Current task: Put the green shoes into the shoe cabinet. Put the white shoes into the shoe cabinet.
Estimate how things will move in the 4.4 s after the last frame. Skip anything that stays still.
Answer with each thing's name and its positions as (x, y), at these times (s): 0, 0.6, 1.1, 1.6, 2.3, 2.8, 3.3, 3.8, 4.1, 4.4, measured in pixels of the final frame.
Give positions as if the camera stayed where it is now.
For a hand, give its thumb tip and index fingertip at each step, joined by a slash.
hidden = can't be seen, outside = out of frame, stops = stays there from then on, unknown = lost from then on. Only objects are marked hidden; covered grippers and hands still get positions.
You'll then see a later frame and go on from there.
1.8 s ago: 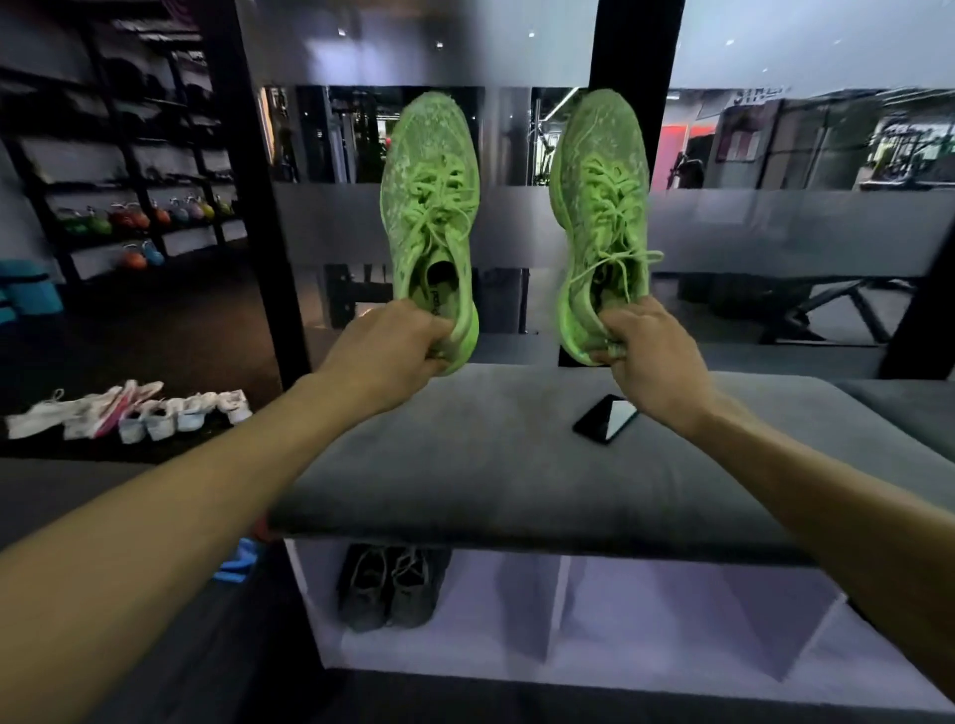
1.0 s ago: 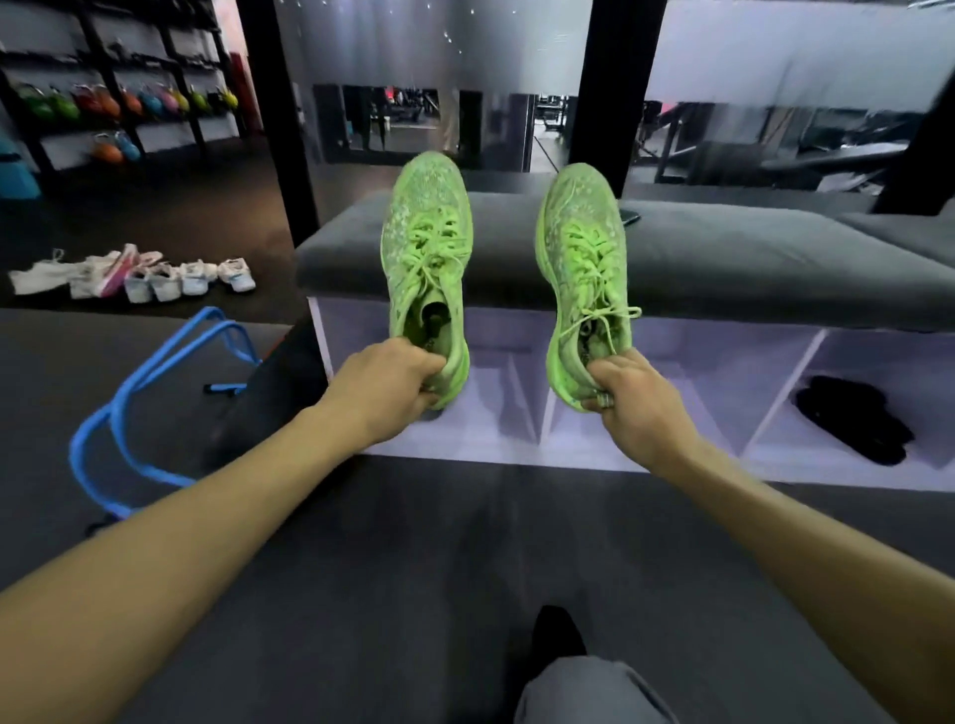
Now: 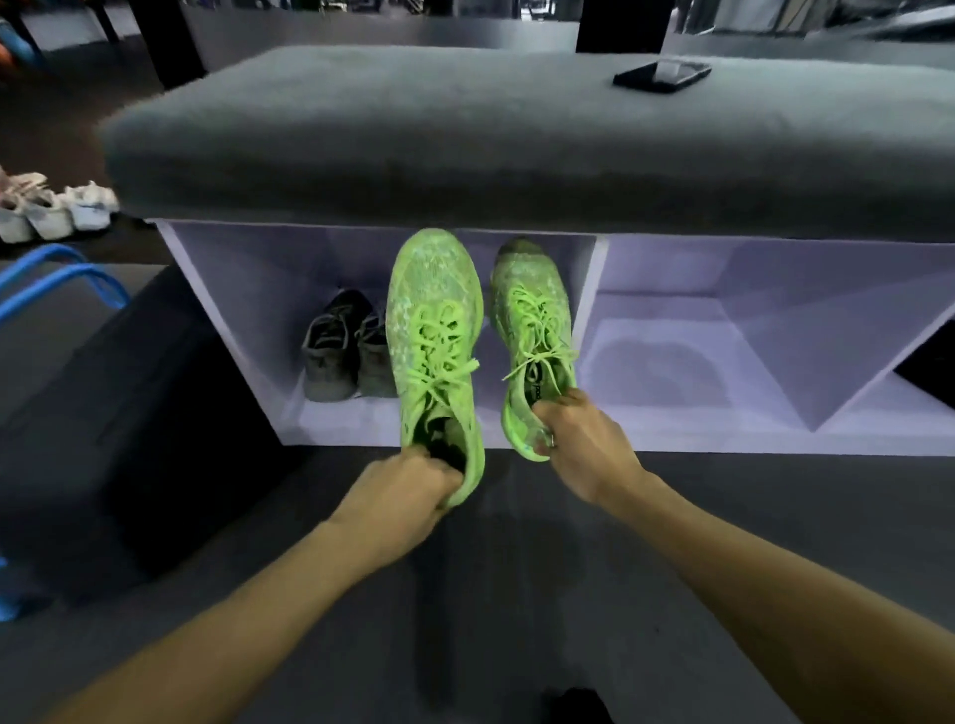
neon green running shoe: (436, 363) (456, 329) (457, 343) (458, 337) (456, 345) stops
neon green running shoe: (534, 343) (515, 328) (507, 340) (501, 336) (510, 340) stops
left hand: (446, 491)/(438, 492) (460, 381)/(459, 378) (470, 375)/(469, 348) (475, 380)/(451, 311) outside unknown
right hand: (553, 433)/(545, 428) (513, 375)/(506, 367) (502, 374)/(499, 349) (486, 382)/(511, 299) outside unknown

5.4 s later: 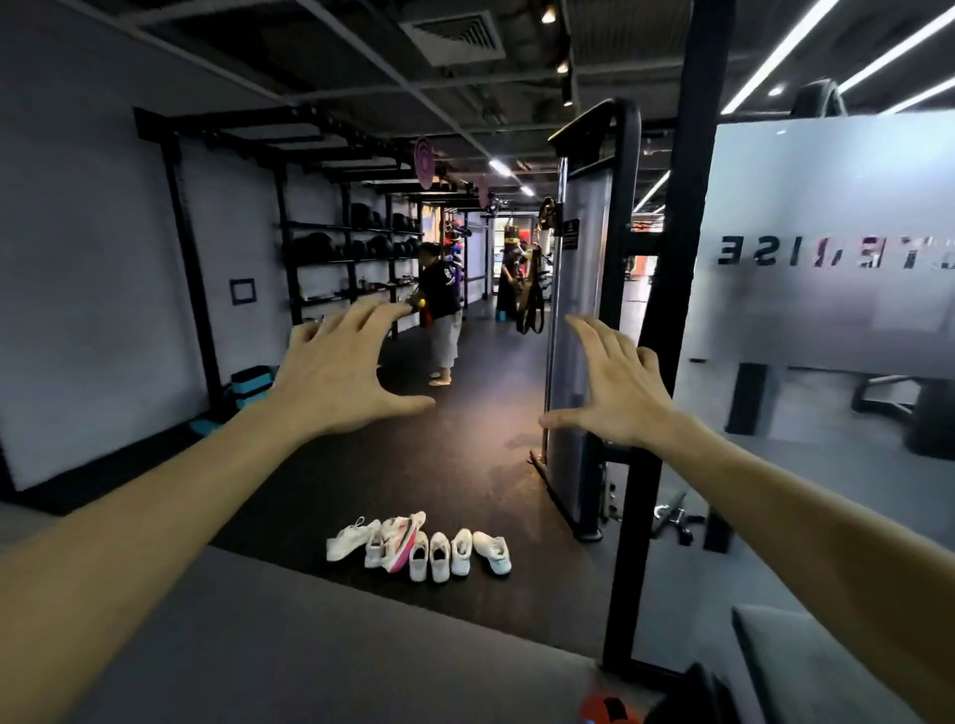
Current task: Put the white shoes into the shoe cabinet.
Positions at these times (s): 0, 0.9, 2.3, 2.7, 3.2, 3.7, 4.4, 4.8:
white tennis shoe with blue accents: (461, 552) (461, 552) (461, 552) (461, 552) (461, 552) (461, 551) (461, 534) (468, 464)
white tennis shoe with blue accents: (492, 552) (492, 552) (492, 552) (492, 552) (492, 552) (491, 551) (494, 535) (499, 465)
left hand: (433, 394)/(408, 297) (474, 309)/(465, 271) (491, 356)/(486, 341) (482, 442)/(479, 428) (476, 537)/(472, 528) (467, 557)/(465, 547) (468, 542)/(467, 539) (471, 474)/(472, 470)
right hand: (534, 414)/(567, 308) (520, 325)/(539, 279) (515, 364)/(526, 343) (502, 448)/(512, 432) (490, 541)/(498, 529) (498, 563)/(496, 553) (504, 542)/(499, 535) (505, 472)/(502, 467)

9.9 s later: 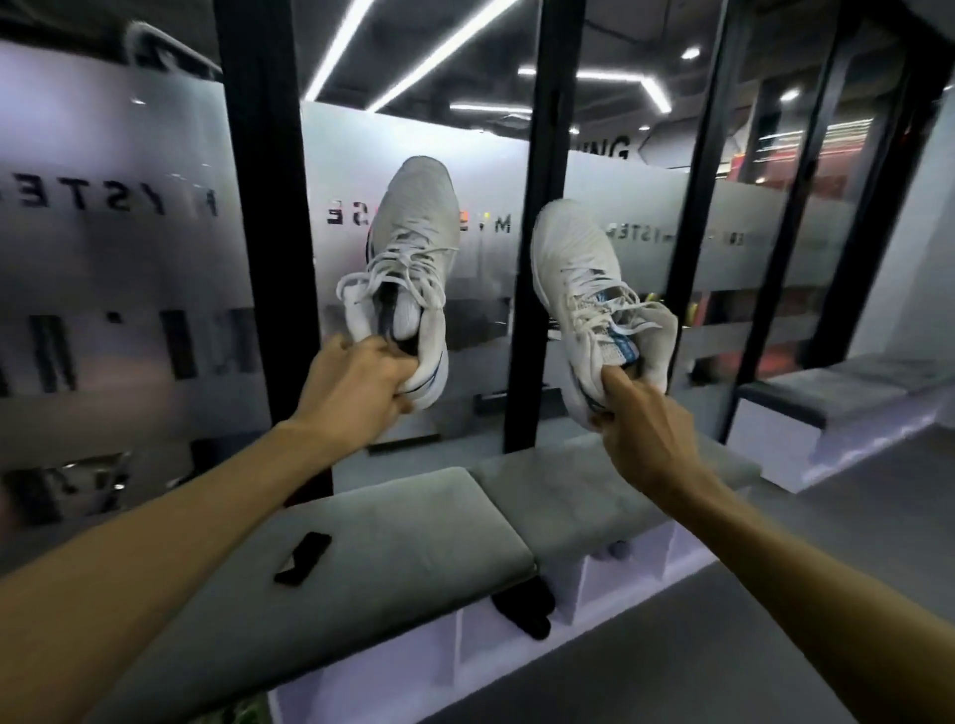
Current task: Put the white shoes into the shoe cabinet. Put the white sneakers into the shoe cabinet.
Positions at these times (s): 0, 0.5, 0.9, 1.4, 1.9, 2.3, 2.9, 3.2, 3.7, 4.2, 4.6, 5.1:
white tennis shoe with blue accents: (406, 281) (339, 296) (298, 380) (316, 470) (308, 615) outside outside (318, 703) (310, 683) (317, 689) (319, 708) (319, 708)
white tennis shoe with blue accents: (595, 311) (510, 313) (454, 379) (405, 457) (399, 589) (411, 723) outside (364, 684) (345, 671) (340, 679) (351, 690) (351, 690)
left hand: (401, 415)/(396, 399) (342, 438)/(341, 421) (311, 509)/(308, 501) (319, 548)/(318, 542) (312, 701)/(310, 696) outside outside outside (316, 719)/(317, 708) (334, 711)/(315, 683) outside/(313, 697) (331, 669)/(301, 623)
right hand: (610, 414)/(608, 401) (518, 401)/(523, 383) (473, 465)/(473, 445) (417, 508)/(419, 497) (411, 643)/(410, 630) outside outside (370, 719)/(368, 702) (348, 713)/(347, 694) (338, 700)/(347, 667) (351, 723)/(363, 672) (369, 654)/(385, 596)

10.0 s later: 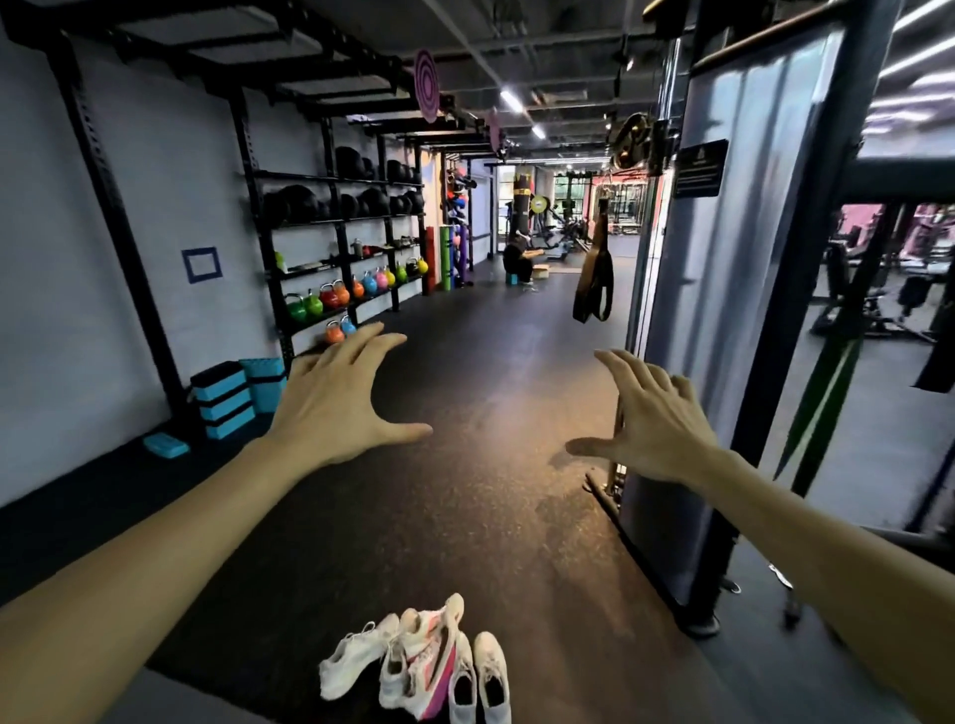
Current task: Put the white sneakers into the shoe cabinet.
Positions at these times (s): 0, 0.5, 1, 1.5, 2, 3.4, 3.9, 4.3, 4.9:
white leather sneaker with grey swoosh: (463, 679) (463, 679) (463, 679) (463, 679) (463, 679) (487, 603) (489, 457) (479, 339) (475, 235)
white leather sneaker with grey swoosh: (492, 678) (492, 678) (492, 678) (492, 678) (492, 678) (519, 598) (527, 460) (539, 343) (560, 235)
left hand: (435, 428)/(403, 325) (452, 365)/(432, 313) (442, 375)/(433, 343) (461, 490)/(456, 464) (478, 653)/(471, 625) (495, 636)/(494, 634) (493, 489)/(490, 487) (485, 375)/(480, 375) (485, 276)/(481, 282)
right hand: (565, 447)/(598, 348) (530, 369)/(552, 315) (502, 380)/(523, 346) (490, 490)/(507, 465) (484, 644)/(499, 617) (515, 641)/(512, 634) (523, 498)/(520, 495) (530, 386)/(527, 382) (546, 289)/(542, 284)

